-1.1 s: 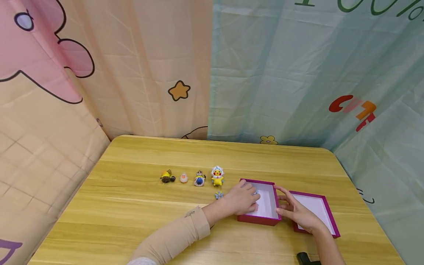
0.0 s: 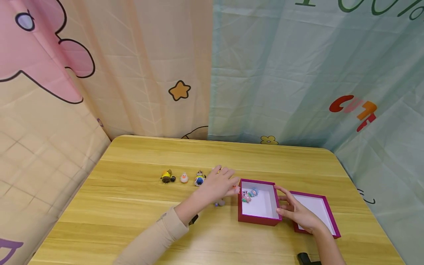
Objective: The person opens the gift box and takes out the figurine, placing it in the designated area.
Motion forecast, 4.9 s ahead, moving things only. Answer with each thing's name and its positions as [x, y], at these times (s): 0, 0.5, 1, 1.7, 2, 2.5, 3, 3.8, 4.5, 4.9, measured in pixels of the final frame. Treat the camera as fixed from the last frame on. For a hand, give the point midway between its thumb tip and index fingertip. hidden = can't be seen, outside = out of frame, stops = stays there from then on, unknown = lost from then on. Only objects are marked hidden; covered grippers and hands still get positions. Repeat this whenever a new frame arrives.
round pink figurine: [237, 190] [216, 193] [209, 195] [199, 198] stops
left hand: [236, 188] [216, 191] [204, 196] [199, 196] [199, 196] [201, 194] [222, 191] [257, 199] [264, 199] [261, 198]

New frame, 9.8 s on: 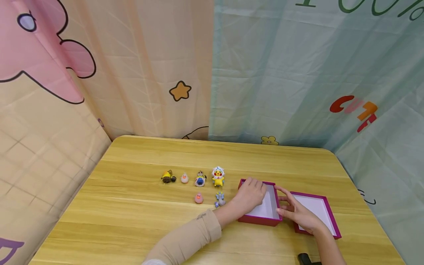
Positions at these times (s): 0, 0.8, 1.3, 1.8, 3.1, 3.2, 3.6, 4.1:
left hand: [262, 192] [250, 186] [236, 181] [218, 179] [186, 189] [186, 190] [185, 194] [183, 196]

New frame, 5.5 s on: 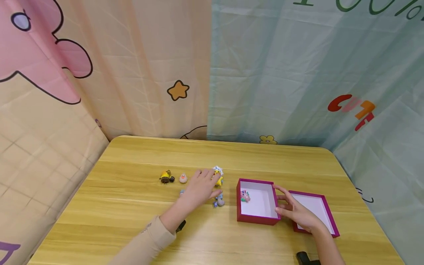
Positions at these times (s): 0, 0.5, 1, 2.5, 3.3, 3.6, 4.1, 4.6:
left hand: [219, 185] [246, 192] [257, 196] [252, 199] [259, 203] [260, 204] [261, 201] [257, 200]

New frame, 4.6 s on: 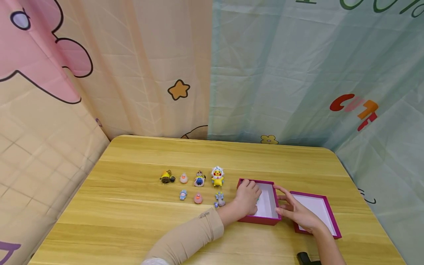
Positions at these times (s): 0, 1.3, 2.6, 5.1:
left hand: [258, 201] [261, 199] [248, 188] unknown

